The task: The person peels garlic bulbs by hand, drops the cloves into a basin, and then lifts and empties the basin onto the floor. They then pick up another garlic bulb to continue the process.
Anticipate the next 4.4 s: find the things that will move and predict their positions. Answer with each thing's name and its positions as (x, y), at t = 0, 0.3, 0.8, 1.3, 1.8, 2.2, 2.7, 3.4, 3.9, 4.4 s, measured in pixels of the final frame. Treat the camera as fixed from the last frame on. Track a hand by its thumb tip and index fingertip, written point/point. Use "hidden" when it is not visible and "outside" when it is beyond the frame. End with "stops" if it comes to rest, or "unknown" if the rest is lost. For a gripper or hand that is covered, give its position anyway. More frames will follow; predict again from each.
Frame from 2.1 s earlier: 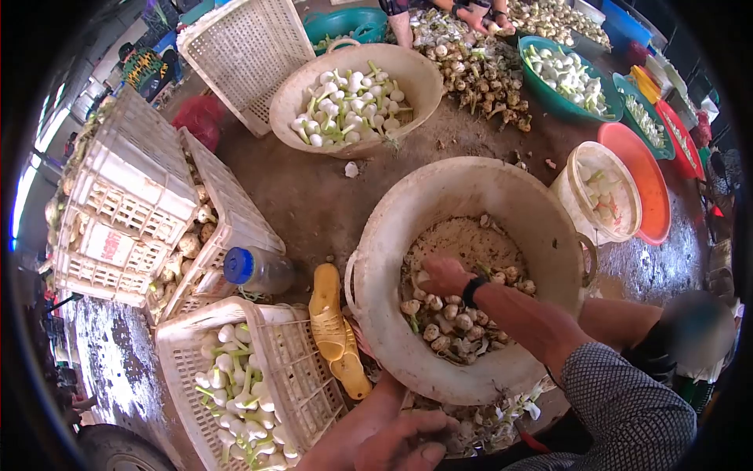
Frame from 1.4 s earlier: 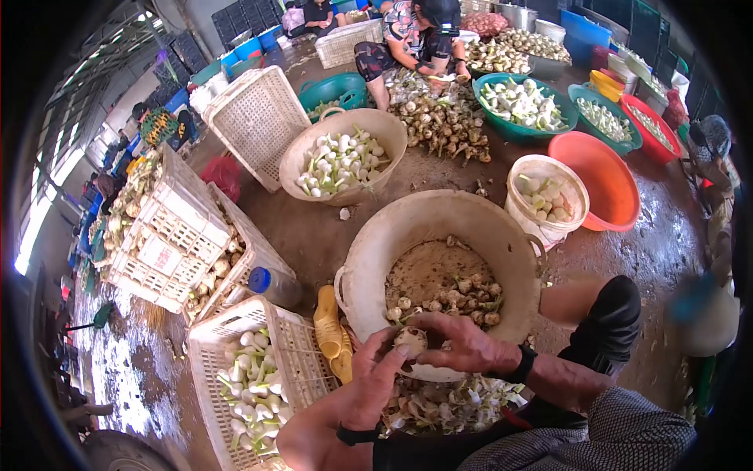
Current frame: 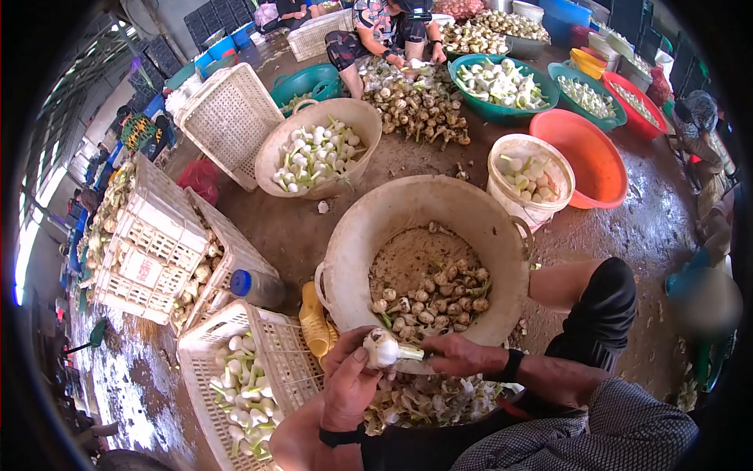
garlic bulb with short stem: (382, 349) (394, 349) (399, 354) (407, 362) (400, 353) (404, 353) (397, 360) (415, 330) hidden hidden
left hand: (361, 350)/(372, 327) (372, 348)/(384, 329) (394, 357)/(400, 334) (408, 380)/(409, 335) (407, 371)/(403, 332) (406, 366)/(404, 329) (404, 382)/(406, 336) (405, 360)/(398, 325) (396, 352)/(392, 328) (410, 353)/(411, 336)
right hand: (425, 360)/(424, 359) (423, 359)/(421, 353) (432, 355)/(436, 372) (437, 330)/(440, 329) (424, 364)/(421, 377) (429, 368)/(431, 376) (438, 344)/(436, 342) (425, 358)/(419, 369) (486, 250)/(481, 255) (437, 250)/(441, 251)

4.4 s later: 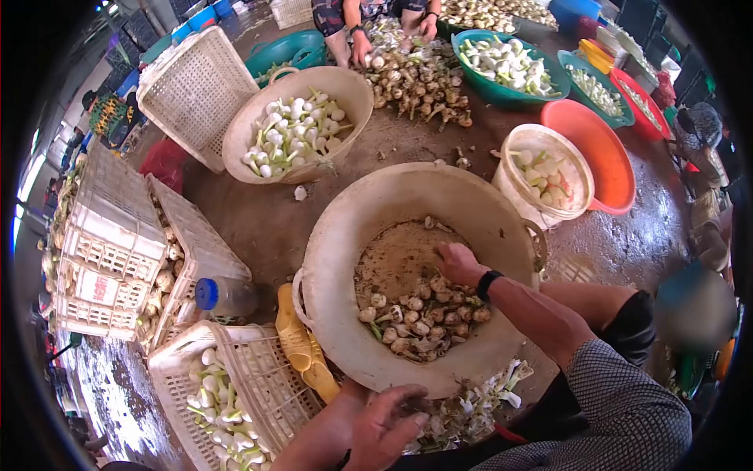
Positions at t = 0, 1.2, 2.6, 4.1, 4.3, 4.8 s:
garlic bulb with green stem: hidden (430, 401) (418, 426) (426, 417) stops
left hand: (423, 414)/(421, 388) (433, 427)/(424, 393) (398, 439)/(411, 401) (403, 420)/(427, 392) (409, 419)/(428, 393) (404, 423)/(427, 392)
right hand: (437, 255)/(442, 255) (448, 379)/(438, 381) (443, 422)/(448, 414) (463, 430)/(452, 427) (462, 430)/(451, 424) (463, 431)/(462, 435)

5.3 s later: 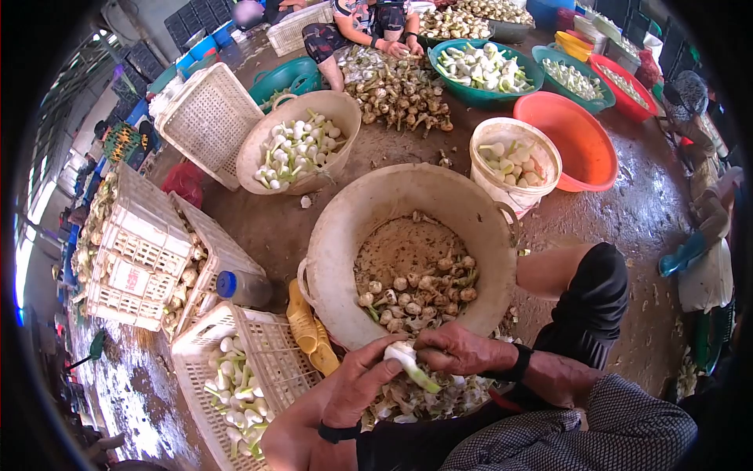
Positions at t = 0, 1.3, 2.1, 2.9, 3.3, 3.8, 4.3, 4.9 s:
garlic bulb with green stem: (401, 357) (400, 351) (398, 359) (380, 360) (407, 307) hidden hidden hidden
left hand: (398, 360)/(401, 338) (397, 368)/(398, 333) (400, 379)/(408, 342) (387, 382)/(383, 336) (389, 353)/(385, 324) (378, 356)/(378, 331) (336, 348)/(336, 326) (338, 348)/(340, 329)
right hand: (423, 357)/(422, 356) (419, 358)/(419, 372) (421, 355)/(426, 370) (414, 369)/(415, 377) (425, 333)/(423, 341) (469, 221)/(466, 229) (415, 331)/(421, 323) (423, 348)/(418, 345)

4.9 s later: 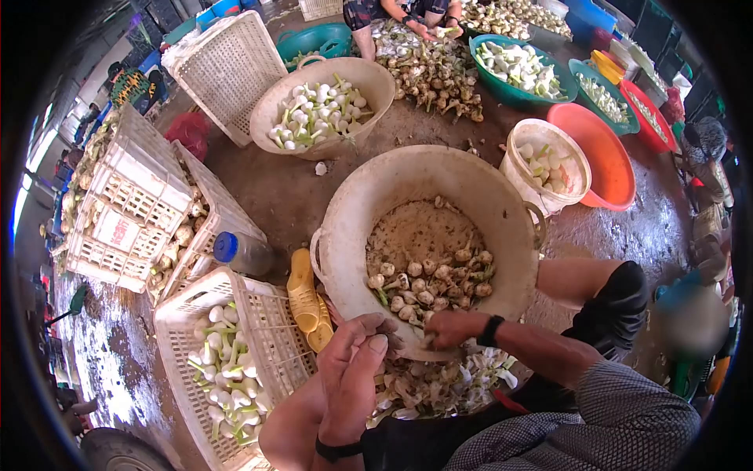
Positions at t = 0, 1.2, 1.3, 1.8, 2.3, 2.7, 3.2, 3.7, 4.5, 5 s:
small garlic bulb with pale stem: hidden hidden hidden hidden (390, 293) (436, 353) (449, 338) (464, 331) (474, 323) (473, 321)
left hand: (378, 340)/(379, 317) (370, 341)/(371, 317) (366, 342)/(367, 318) (304, 351)/(311, 322) (350, 343)/(346, 315) (438, 364)/(432, 331) (449, 347)/(447, 323) (469, 339)/(463, 318) (479, 332)/(476, 311) (464, 328)/(458, 296)
right hand: (437, 341)/(431, 337) (419, 314)/(422, 308) (429, 309)/(429, 304) (406, 269)/(406, 264) (409, 279)/(408, 284) (456, 326)/(440, 333) (473, 340)/(461, 345) (478, 336)/(472, 343) (484, 327)/(478, 330) (457, 377)/(458, 372)

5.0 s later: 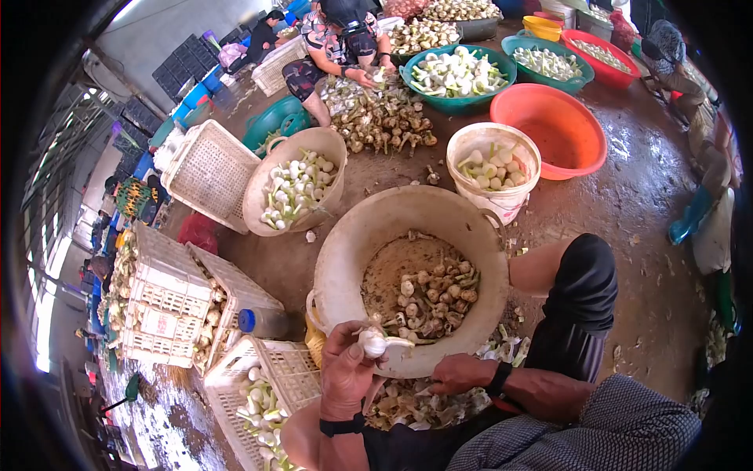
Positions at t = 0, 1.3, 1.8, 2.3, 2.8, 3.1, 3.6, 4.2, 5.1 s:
small garlic bulb with pale stem: (373, 341) (404, 337) (409, 331) (414, 325) (413, 328) (417, 331) (413, 340) (401, 355) (421, 334)
left hand: (357, 347)/(363, 325) (387, 339)/(404, 329) (419, 354)/(417, 346) (413, 351)/(413, 351) (422, 350)/(414, 356) (425, 352)/(419, 352) (417, 368)/(414, 364) (399, 367)/(413, 359) (407, 366)/(404, 365)
right hand: (436, 387)/(442, 382) (428, 349)/(427, 363) (426, 348)/(432, 359) (421, 351)/(421, 347) (426, 352)/(423, 343) (433, 324)/(434, 320) (426, 326)/(425, 339) (404, 357)/(402, 346) (429, 318)/(419, 335)

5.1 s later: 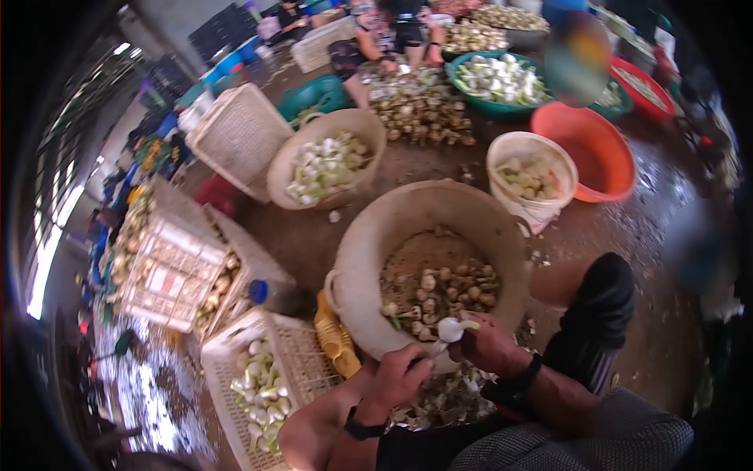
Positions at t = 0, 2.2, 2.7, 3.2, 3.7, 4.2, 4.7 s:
large garlic bulb: hidden hidden hidden hidden (527, 300) (490, 319) (489, 319)

